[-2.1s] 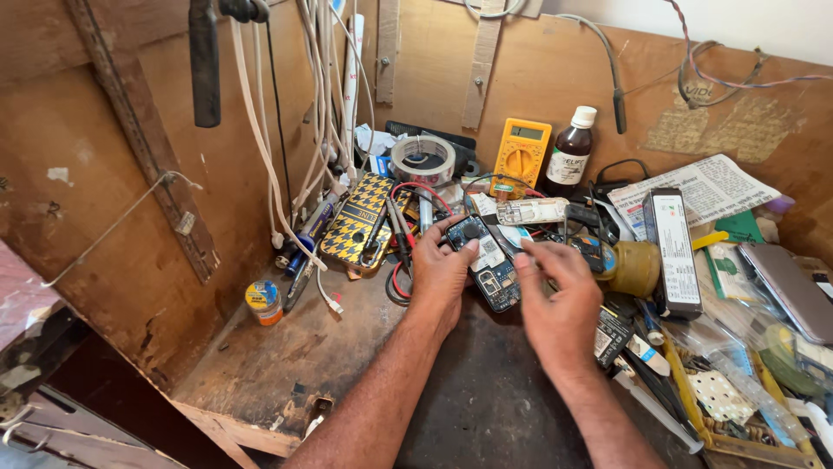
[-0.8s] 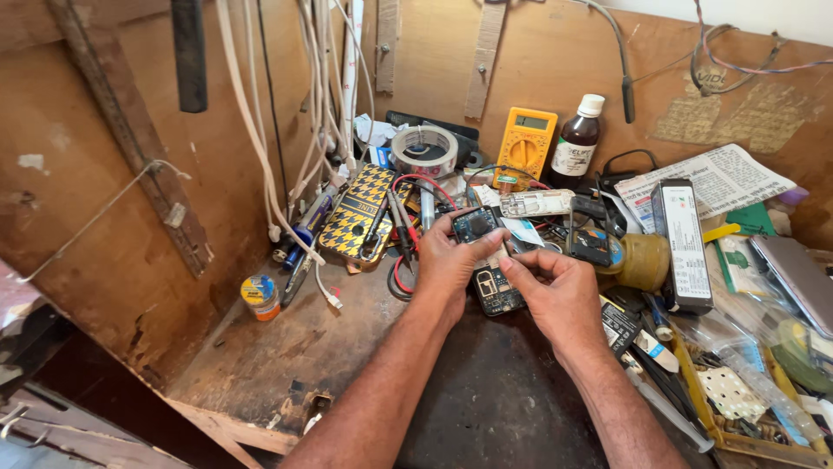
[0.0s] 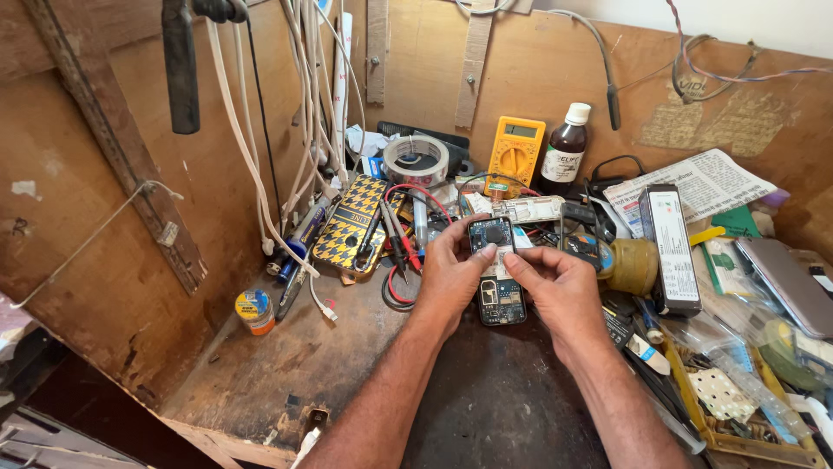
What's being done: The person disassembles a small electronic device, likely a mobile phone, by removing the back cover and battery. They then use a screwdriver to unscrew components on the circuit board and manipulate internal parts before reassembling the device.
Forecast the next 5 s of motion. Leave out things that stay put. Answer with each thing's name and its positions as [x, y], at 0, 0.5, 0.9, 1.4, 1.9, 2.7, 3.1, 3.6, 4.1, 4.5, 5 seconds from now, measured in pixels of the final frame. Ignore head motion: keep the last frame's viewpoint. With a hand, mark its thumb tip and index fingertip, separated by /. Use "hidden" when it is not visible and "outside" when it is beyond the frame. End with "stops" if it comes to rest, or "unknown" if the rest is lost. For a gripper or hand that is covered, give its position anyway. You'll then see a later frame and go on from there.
phone circuit board with screen: [496, 270] [504, 267] [504, 266] [507, 268] [495, 266] [494, 261] [493, 263] [486, 252] [496, 252] [467, 240] [471, 248]
black phone front housing: [496, 272] [504, 269] [504, 269] [507, 271] [495, 268] [494, 264] [493, 265] [486, 255] [496, 255] [467, 243] [471, 250]
metal tweezers: hidden [534, 307] [534, 307] [534, 307] [534, 307] [534, 307] [534, 307] [534, 307] [524, 295] [518, 287] [554, 257]
left hand: [494, 251]/[487, 219] [510, 269]/[505, 224] [509, 267]/[494, 218] [516, 266]/[499, 211] [504, 264]/[509, 221] [501, 248]/[497, 201] [500, 249]/[496, 204] [466, 228]/[490, 216] [478, 237]/[482, 239] [452, 225]/[451, 228] [455, 233]/[454, 230]
right hand: [510, 261]/[508, 256] [516, 254]/[520, 255] [511, 251]/[521, 262] [516, 246]/[523, 260] [502, 241]/[512, 260] [518, 236]/[511, 240] [514, 243]/[510, 243] [541, 255]/[541, 249] [512, 271]/[519, 259] [516, 301]/[534, 295] [549, 270]/[550, 265]

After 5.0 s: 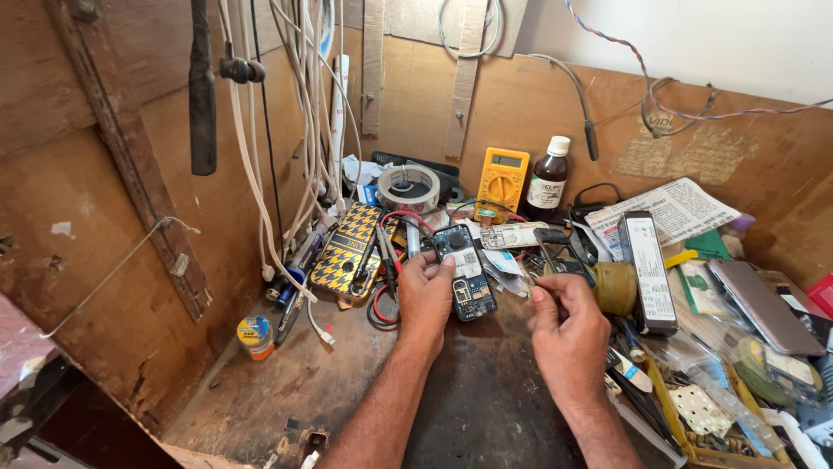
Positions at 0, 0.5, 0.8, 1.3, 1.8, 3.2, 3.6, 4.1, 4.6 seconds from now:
phone circuit board with screen: [465, 272] [462, 272] [461, 274] [463, 274] [456, 273] [471, 267] [479, 273] [487, 270] [488, 287]
black phone front housing: [465, 275] [462, 275] [461, 276] [463, 276] [456, 275] [470, 269] [475, 277] [460, 269] [468, 251]
metal tweezers: [536, 283] [510, 299] [508, 306] [499, 312] [491, 315] [481, 327] [487, 330] [512, 311] [534, 307]
left hand: [450, 258]/[449, 256] [443, 256]/[446, 252] [443, 257]/[443, 252] [444, 257]/[445, 252] [436, 260]/[446, 245] [450, 245]/[472, 227] [460, 250]/[480, 231] [451, 248]/[465, 240] [477, 259]/[480, 242]
right hand: [537, 293]/[538, 289] [517, 301]/[522, 293] [515, 310]/[516, 300] [512, 314]/[508, 302] [499, 311]/[501, 299] [478, 320]/[488, 313] [479, 322]/[489, 314] [501, 296]/[515, 293] [496, 301]/[505, 304]

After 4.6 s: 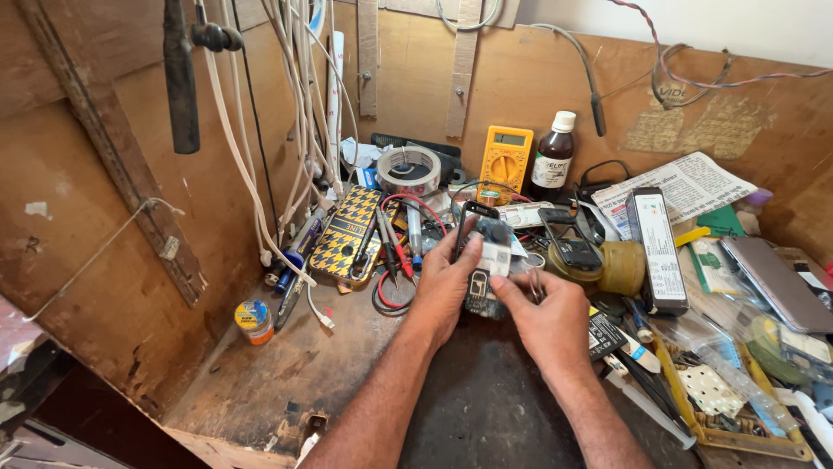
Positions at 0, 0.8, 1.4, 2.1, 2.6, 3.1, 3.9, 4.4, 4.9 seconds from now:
phone circuit board with screen: [489, 267] [514, 261] [480, 270] [491, 264] stops
black phone front housing: [469, 231] [448, 224] stops
metal tweezers: [535, 283] [523, 302] [551, 236] [533, 257] [530, 260] [527, 261] [542, 253] [537, 246] [529, 245]
left hand: [478, 239]/[481, 222] [494, 253]/[495, 230] [491, 241]/[476, 220] [505, 281]/[491, 243] [503, 284]/[491, 242] [519, 282]/[498, 242] [508, 281]/[497, 231] stops
right hand: [497, 281]/[507, 284] [506, 281]/[517, 280] [554, 251]/[530, 251] [541, 262]/[543, 263] [535, 261]/[539, 258] [535, 263]/[538, 254] [547, 265]/[550, 255] [545, 246]/[547, 243] [538, 244]/[535, 242]

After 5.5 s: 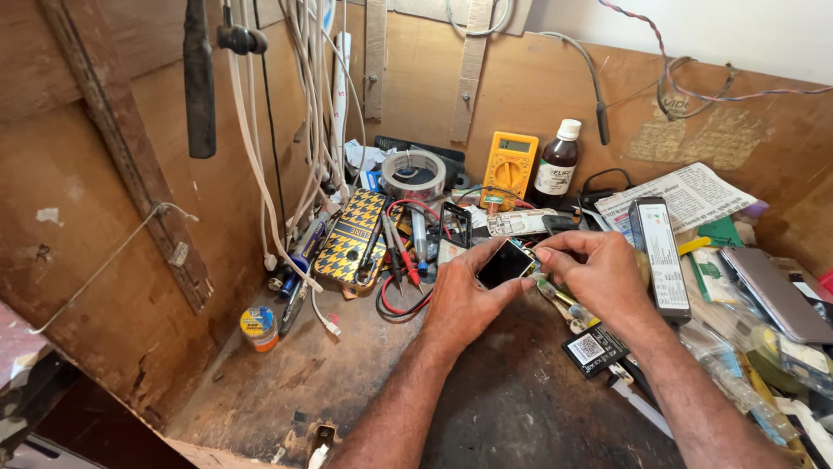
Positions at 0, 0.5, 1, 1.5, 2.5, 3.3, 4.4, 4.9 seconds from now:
metal tweezers: [539, 259] [542, 273] [541, 276] [541, 278] [537, 283] stops
left hand: [526, 285]/[503, 240] [506, 280]/[483, 244] [509, 277]/[494, 238] [498, 275]/[488, 230] [507, 275]/[488, 238] stops
right hand: [542, 257]/[542, 251] [522, 269]/[526, 268] [522, 269]/[525, 266] [524, 269]/[527, 265] [515, 271]/[519, 264] stops

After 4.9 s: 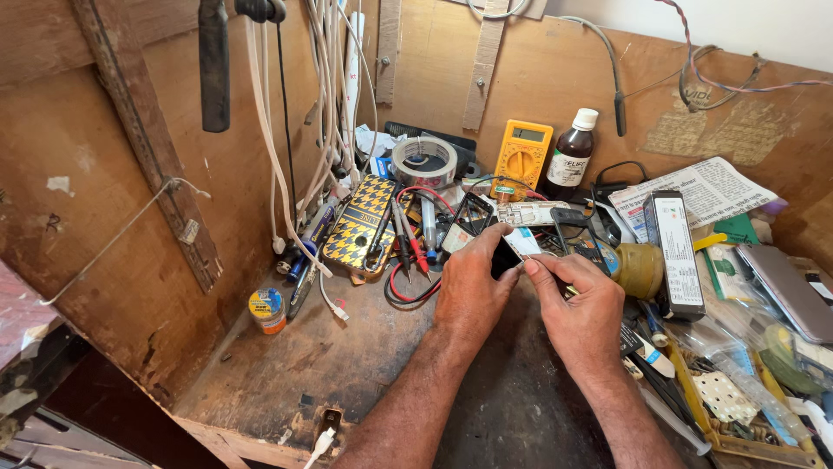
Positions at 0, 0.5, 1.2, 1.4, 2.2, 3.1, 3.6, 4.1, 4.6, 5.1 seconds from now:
metal tweezers: [554, 278] [554, 278] [543, 277] [552, 284] [557, 281] [557, 279] [550, 282] [528, 263] [554, 271] [533, 271]

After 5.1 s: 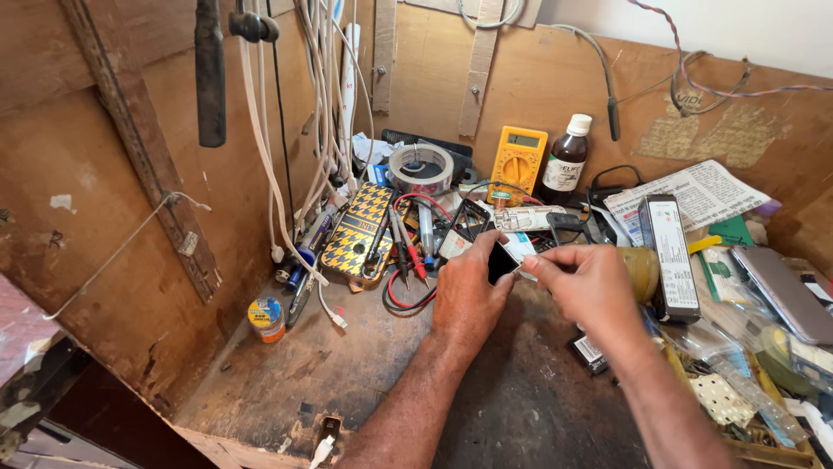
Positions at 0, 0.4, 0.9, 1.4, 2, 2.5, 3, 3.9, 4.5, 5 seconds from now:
metal tweezers: [528, 276] [519, 272] [516, 267] [524, 272] [522, 274] [509, 269] [519, 271] [547, 278] [515, 268] [511, 267]
right hand: [526, 263]/[527, 268] [521, 259]/[525, 260] [519, 269]/[521, 260] [518, 258]/[527, 257] [519, 261]/[527, 258] [510, 258]/[516, 261] [517, 257]/[520, 264] [518, 258]/[519, 271] [510, 252]/[521, 252] [506, 248]/[515, 247]

